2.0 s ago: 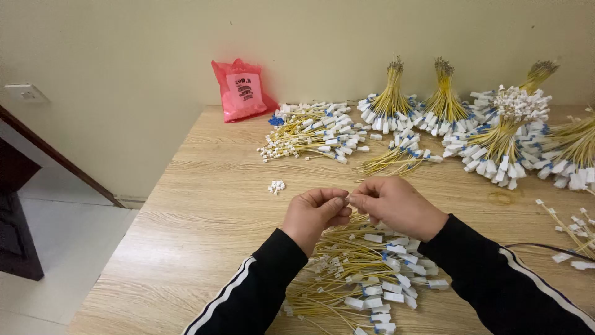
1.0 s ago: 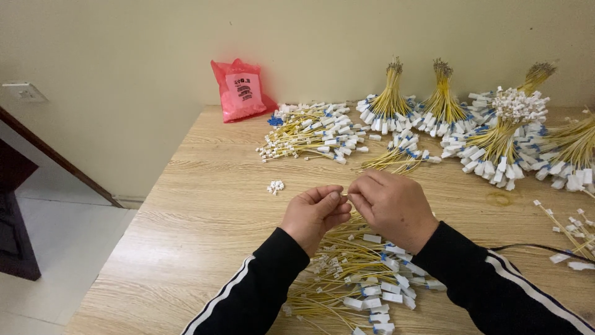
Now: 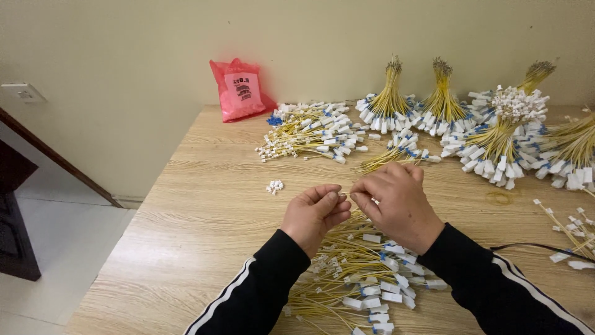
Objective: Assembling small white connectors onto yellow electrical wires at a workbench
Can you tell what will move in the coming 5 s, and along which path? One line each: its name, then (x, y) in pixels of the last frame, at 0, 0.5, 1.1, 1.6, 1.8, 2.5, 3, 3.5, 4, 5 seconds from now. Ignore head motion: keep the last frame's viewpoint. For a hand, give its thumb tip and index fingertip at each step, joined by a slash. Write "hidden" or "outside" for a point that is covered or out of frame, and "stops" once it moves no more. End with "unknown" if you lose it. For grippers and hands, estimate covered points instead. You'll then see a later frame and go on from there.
yellow wire with white plugs: (349, 194) (348, 194) (348, 200) (362, 207) (362, 207) hidden hidden hidden hidden hidden
yellow wire with white plugs: hidden hidden hidden (398, 170) (398, 170) (389, 174) (386, 170) (356, 175) (356, 176) (349, 183)
left hand: (335, 195)/(338, 189) (338, 195)/(341, 189) (339, 199)/(340, 192) (325, 215)/(327, 207) (329, 210)/(330, 203) (389, 177)/(386, 159) (352, 173)/(353, 176) (350, 177)/(349, 180) (351, 180)/(349, 177) (342, 186)/(343, 186)
right hand: (354, 194)/(357, 196) (356, 192)/(361, 198) (350, 198)/(359, 200) (427, 167)/(422, 157) (431, 163)/(428, 158) (399, 171)/(397, 164) (413, 170)/(414, 160) (358, 177)/(358, 181) (359, 176)/(357, 175) (351, 183)/(350, 184)

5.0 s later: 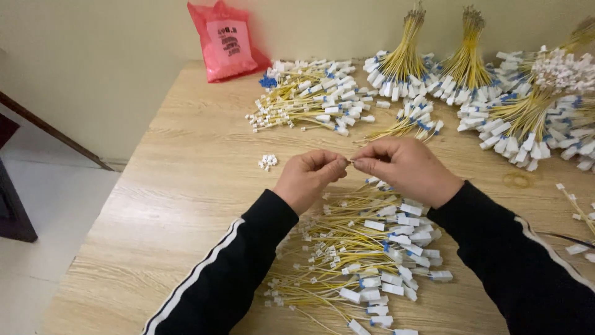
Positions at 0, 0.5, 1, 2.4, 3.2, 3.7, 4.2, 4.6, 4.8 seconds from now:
yellow wire with white plugs: (352, 161) (350, 168) (353, 158) (346, 168) (344, 168) (345, 166) (343, 168) (343, 161) (340, 161)
left hand: (344, 164)/(346, 163) (342, 170)/(345, 169) (270, 157)/(270, 147) (313, 159)/(312, 149) (331, 171)/(337, 160) (333, 171)/(337, 159) (335, 171)/(337, 162) (332, 166)/(335, 156) (327, 162)/(331, 152)
right hand: (356, 164)/(354, 164) (355, 170)/(353, 169) (358, 162)/(359, 165) (353, 169)/(354, 175) (350, 166)/(355, 179) (349, 166)/(357, 176) (346, 170)/(351, 179) (347, 161)/(346, 162) (347, 161)/(346, 163)

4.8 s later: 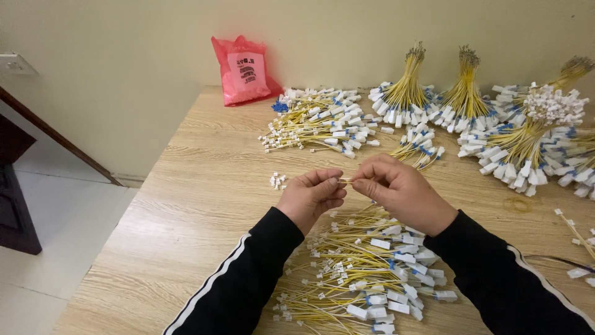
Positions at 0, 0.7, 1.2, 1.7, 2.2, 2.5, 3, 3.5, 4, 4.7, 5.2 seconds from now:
yellow wire with white plugs: (349, 181) (357, 186) (357, 186) (356, 185) (357, 185) (360, 184) (359, 184) (355, 184) (362, 210) hidden hidden
small white connector: (339, 181) (345, 186) (347, 186) (348, 185) (347, 184) (346, 182) (350, 182) (350, 184) (332, 211) hidden hidden
left hand: (336, 182)/(340, 173) (341, 187)/(345, 178) (343, 188)/(347, 178) (345, 186)/(348, 178) (345, 185)/(347, 177) (343, 183)/(345, 175) (346, 186)/(349, 176) (347, 188)/(349, 179) (317, 216)/(321, 210) (364, 173)/(359, 161) (371, 177)/(377, 183)
right hand: (356, 181)/(355, 183) (358, 186)/(365, 189) (361, 187)/(367, 190) (357, 185)/(362, 190) (358, 185)/(365, 188) (365, 184)/(370, 189) (364, 184)/(370, 188) (359, 185)/(362, 190) (446, 166)/(439, 151) (454, 154)/(451, 156) (431, 161)/(414, 160)

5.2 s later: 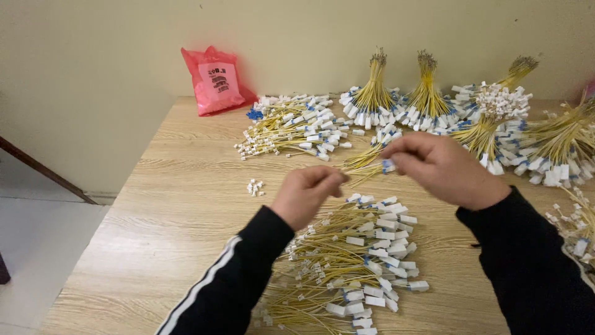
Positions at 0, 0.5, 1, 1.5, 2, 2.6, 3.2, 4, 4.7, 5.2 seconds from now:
yellow wire with white plugs: (365, 171) (323, 187) (321, 186) (330, 175) (327, 181) stops
left hand: (341, 177)/(348, 182) (319, 190)/(322, 191) (317, 190)/(316, 191) (251, 180)/(251, 171) (264, 194)/(263, 190) (309, 174)/(315, 169) (311, 176)/(320, 178) (313, 178)/(322, 184) (308, 175)/(316, 182) (313, 174)/(322, 181)
right hand: (395, 158)/(381, 158) (326, 190)/(321, 192) (326, 181)/(327, 187) (338, 179)/(339, 181) (329, 184)/(332, 189) (335, 190)/(334, 187) (335, 183)/(337, 184) (331, 184)/(333, 190) (329, 185)/(331, 185) (335, 181)/(338, 185)

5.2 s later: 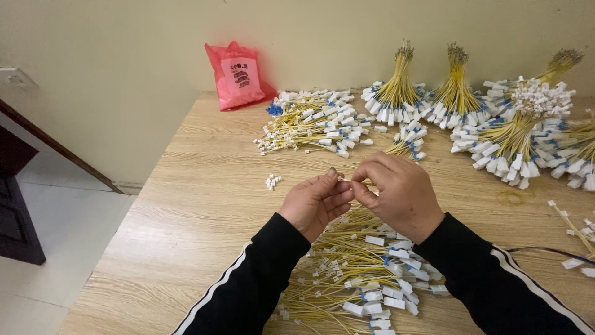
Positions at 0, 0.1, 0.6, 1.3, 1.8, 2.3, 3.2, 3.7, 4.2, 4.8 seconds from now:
yellow wire with white plugs: (351, 181) (350, 181) (348, 181) (354, 207) hidden hidden hidden hidden hidden hidden
yellow wire with white plugs: hidden hidden hidden (389, 175) (390, 176) (386, 162) (353, 175) (341, 181) (339, 184) (348, 183)
left hand: (333, 171)/(342, 178) (332, 171)/(342, 178) (336, 174)/(345, 181) (320, 206)/(320, 200) (334, 201)/(333, 195) (370, 174)/(366, 158) (313, 184)/(315, 187) (333, 185)/(338, 184) (334, 189)/(336, 185) (279, 182)/(276, 170)
right hand: (356, 179)/(359, 183) (356, 178)/(360, 183) (354, 177)/(357, 183) (415, 170)/(413, 159) (410, 175)/(411, 169) (410, 153)/(400, 147) (404, 163)/(391, 162) (346, 180)/(341, 181) (344, 182)/(342, 183) (352, 183)/(350, 183)

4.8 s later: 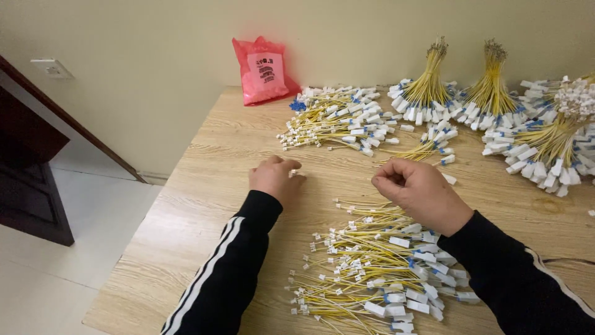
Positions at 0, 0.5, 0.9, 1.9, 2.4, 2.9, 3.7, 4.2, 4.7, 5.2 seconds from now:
yellow wire with white plugs: (374, 181) (375, 182) (374, 182) (371, 185) (372, 181) (373, 179) (374, 183) (375, 184) (374, 183) (376, 202)
left hand: (300, 178)/(298, 166) (313, 171)/(312, 168) (352, 177)/(353, 170) (357, 177)/(362, 184) (351, 172)/(358, 180) (351, 169)/(361, 174) (355, 176)/(365, 182) (357, 175)/(367, 182) (366, 176)/(371, 184) (352, 210)/(350, 211)
right hand: (378, 181)/(376, 182) (377, 187)/(375, 186) (372, 184)/(375, 185) (376, 181)/(376, 187) (372, 194)/(372, 191) (377, 194)/(379, 196) (379, 180)/(381, 187) (385, 181)/(386, 187) (381, 180)/(384, 189) (443, 177)/(441, 172)

